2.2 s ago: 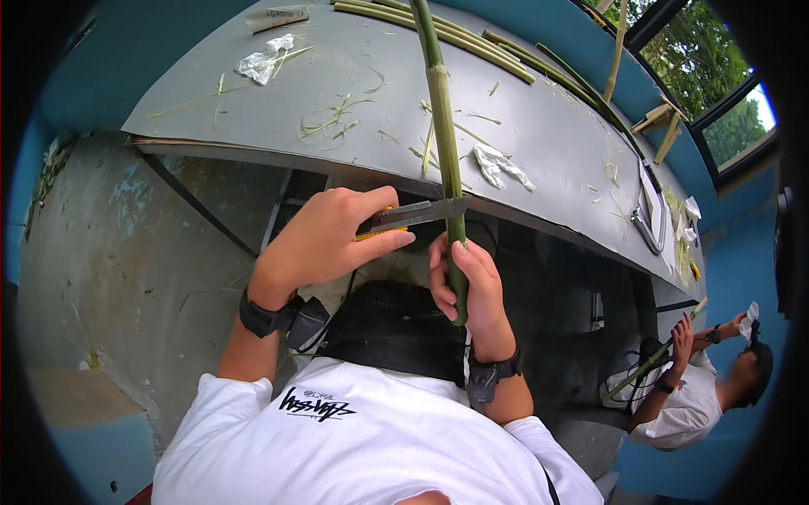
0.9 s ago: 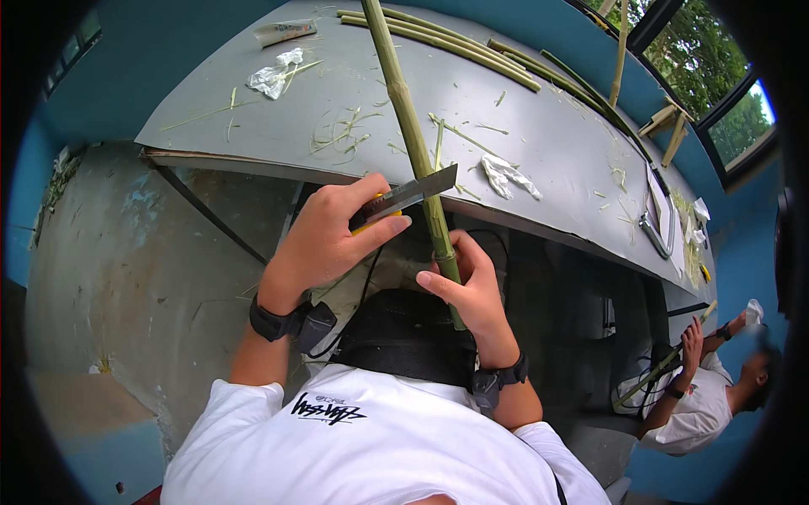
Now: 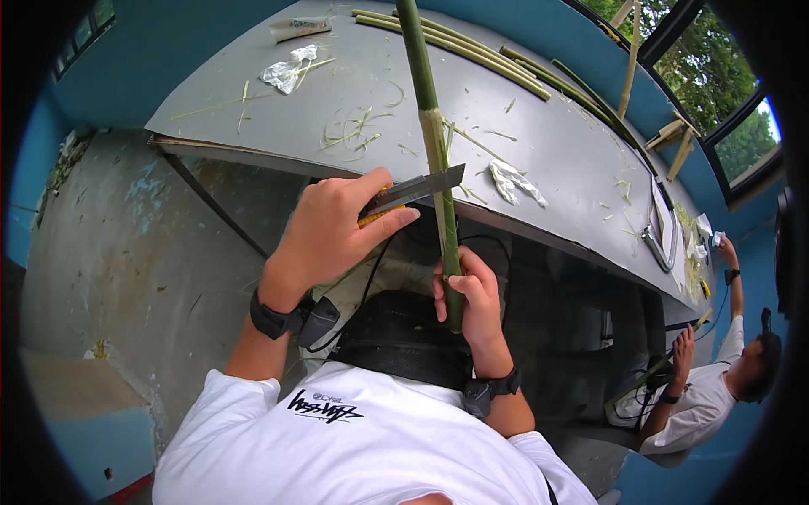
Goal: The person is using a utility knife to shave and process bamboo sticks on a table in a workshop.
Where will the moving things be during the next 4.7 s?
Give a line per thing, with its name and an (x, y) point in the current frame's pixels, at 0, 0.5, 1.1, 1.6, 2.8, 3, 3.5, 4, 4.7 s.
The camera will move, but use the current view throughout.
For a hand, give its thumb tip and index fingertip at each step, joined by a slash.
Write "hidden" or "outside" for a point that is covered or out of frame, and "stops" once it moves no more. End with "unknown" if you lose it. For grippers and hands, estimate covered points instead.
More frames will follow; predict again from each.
yellow utility knife: (394, 196) (373, 166) (352, 175) (241, 127) (314, 150) (150, 98) (337, 185) (329, 185) (309, 175)
green bamboo stick: (436, 151) (420, 151) (403, 159) (408, 155) (391, 172) (404, 165) (386, 176) (380, 182) (399, 173)
left hand: (412, 216)/(373, 202) (391, 186)/(347, 176) (356, 185)/(315, 161) (261, 134)/(222, 154) (334, 156)/(287, 169) (178, 83)/(156, 128) (356, 193)/(311, 197) (342, 194)/(295, 200) (328, 174)/(277, 184)
right hand: (452, 276)/(437, 268) (436, 273)/(433, 277) (449, 284)/(455, 283) (447, 274)/(441, 280) (435, 293)/(435, 295) (440, 295)/(436, 299) (429, 289)/(430, 276) (430, 297)/(426, 286) (436, 291)/(428, 287)

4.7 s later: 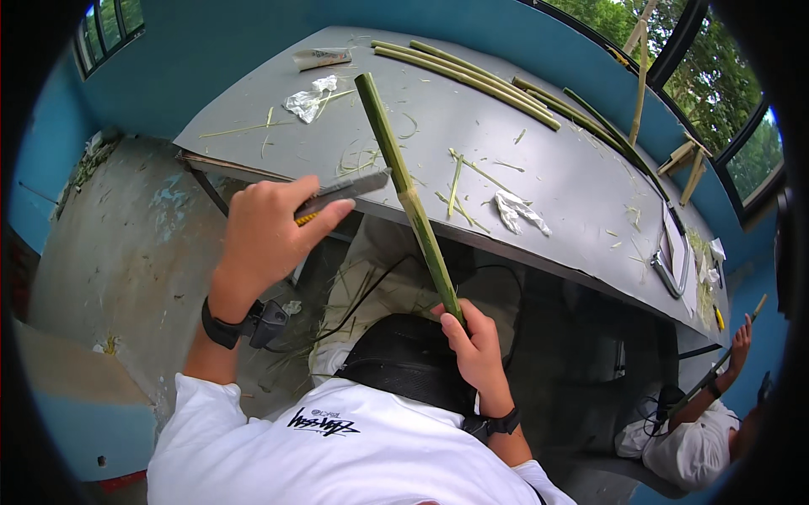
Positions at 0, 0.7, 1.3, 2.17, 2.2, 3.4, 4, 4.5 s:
yellow utility knife: (325, 199) (345, 216) (292, 182) (340, 210) (325, 190) (360, 232) (348, 215) (239, 144)
green bamboo stick: (411, 202) (398, 209) (409, 210) (393, 215) (390, 216) (403, 225) (400, 217) (413, 218)
left hand: (342, 199)/(295, 207) (360, 225)/(307, 229) (311, 183)/(265, 196) (354, 214)/(307, 221) (334, 193)/(291, 203) (376, 242)/(335, 241) (359, 213)/(310, 221) (251, 147)/(228, 173)
right hand: (443, 315)/(435, 312) (441, 324)/(444, 316) (440, 320)/(440, 313) (439, 327)/(439, 321) (437, 328)/(437, 322) (442, 329)/(436, 326) stops

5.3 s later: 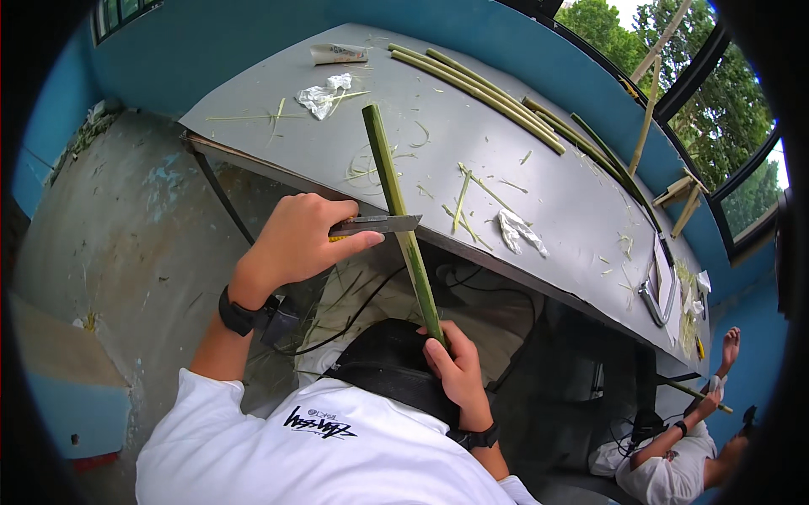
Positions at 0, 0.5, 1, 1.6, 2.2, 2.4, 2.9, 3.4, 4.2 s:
yellow utility knife: (359, 226) (364, 234) (364, 237) (367, 236) (358, 235) (350, 234) (286, 167) (243, 150) (348, 230)
green bamboo stick: (403, 227) (420, 226) (414, 226) (414, 227) (400, 232) (392, 233) (366, 231) (413, 226) (399, 229)
left hand: (375, 241)/(327, 235) (380, 246)/(329, 240) (382, 248)/(331, 244) (379, 249)/(339, 240) (377, 248)/(328, 240) (366, 247)/(322, 240) (300, 176)/(260, 190) (259, 151)/(223, 171) (365, 241)/(317, 239)
right hand: (426, 342)/(420, 334) (431, 340)/(434, 331) (428, 339)/(434, 328) (427, 340)/(432, 330) (422, 344)/(427, 331) (421, 345)/(426, 331) (409, 348)/(412, 335) (424, 341)/(424, 336) (421, 344)/(424, 331)

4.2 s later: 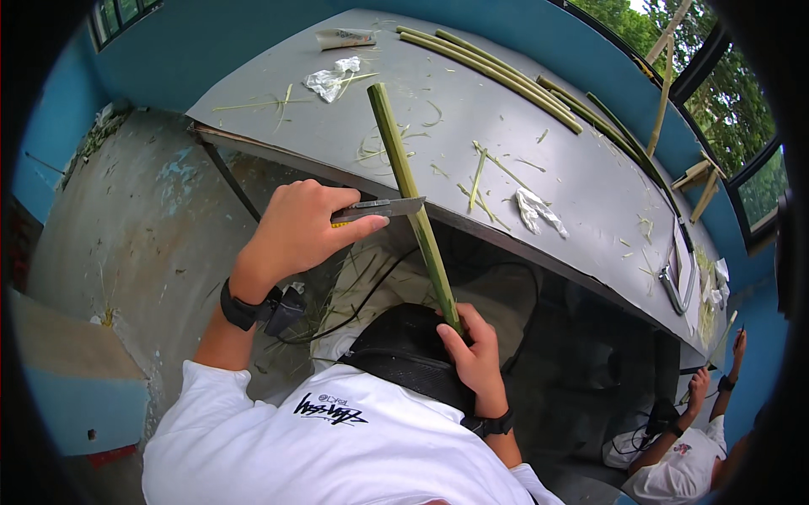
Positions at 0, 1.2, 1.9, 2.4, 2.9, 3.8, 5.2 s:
yellow utility knife: (360, 211) (367, 223) (358, 202) (215, 118) (331, 185) (342, 185) (343, 178)
green bamboo stick: (415, 210) (416, 214) (408, 202) (375, 237) (404, 222) (401, 222) (396, 223)
left hand: (378, 221)/(329, 221) (381, 235)/(334, 221) (372, 205)/(326, 206) (231, 114)/(211, 147) (346, 194)/(307, 187) (357, 196)/(328, 187) (363, 187)/(330, 191)

